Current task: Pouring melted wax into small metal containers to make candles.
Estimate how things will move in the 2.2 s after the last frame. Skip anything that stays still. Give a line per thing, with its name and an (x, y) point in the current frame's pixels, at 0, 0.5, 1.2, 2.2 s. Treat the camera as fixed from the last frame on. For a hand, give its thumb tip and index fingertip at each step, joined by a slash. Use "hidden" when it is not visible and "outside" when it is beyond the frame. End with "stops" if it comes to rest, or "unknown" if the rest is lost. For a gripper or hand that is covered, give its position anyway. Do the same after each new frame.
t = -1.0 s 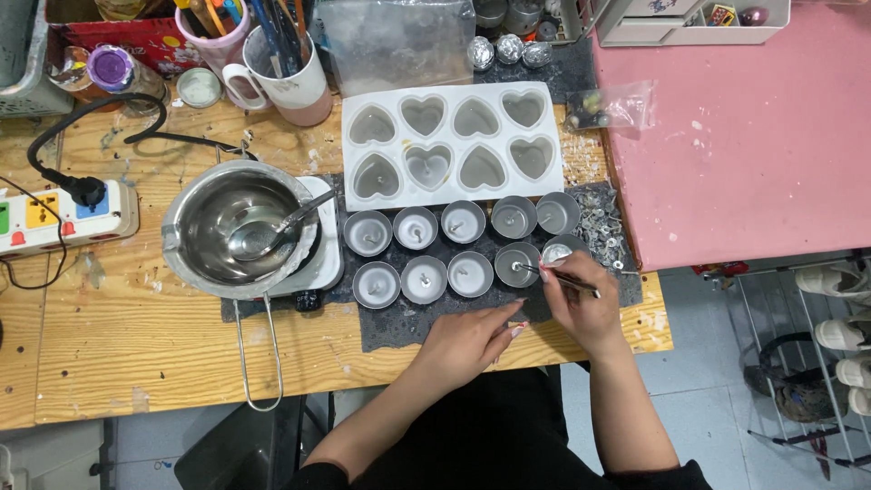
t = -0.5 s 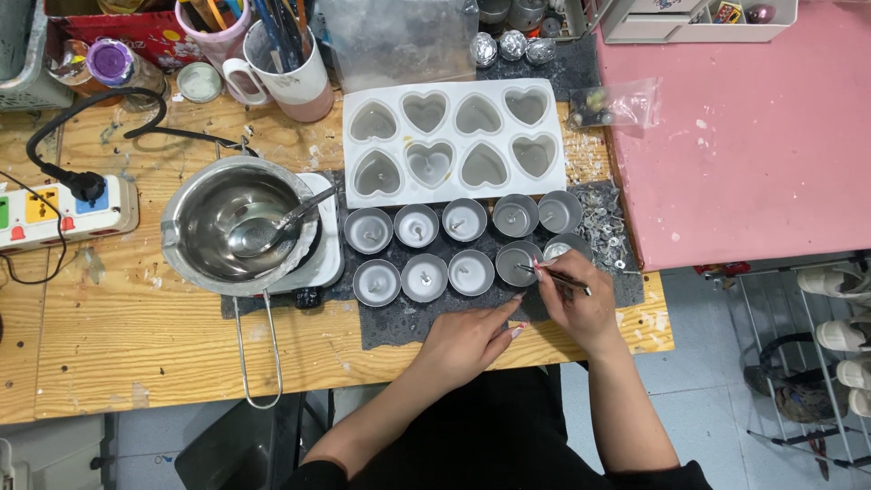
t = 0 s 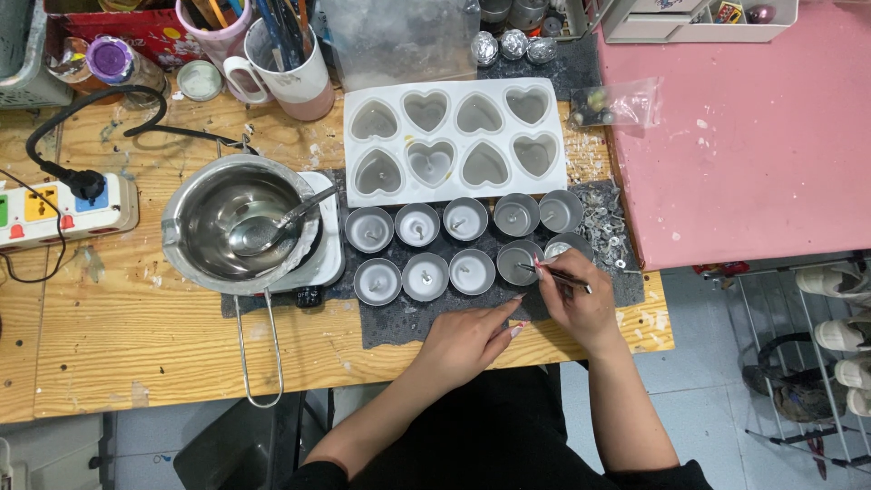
metal tweezers: (561, 276) (560, 275) (563, 273) (667, 266)
left hand: (511, 336)/(519, 296) (513, 333)/(520, 296) (514, 332)/(519, 296) (592, 320)/(592, 280)
right hand: (537, 268)/(554, 259) (540, 268)/(559, 257) (542, 268)/(564, 257) (648, 251)/(665, 256)

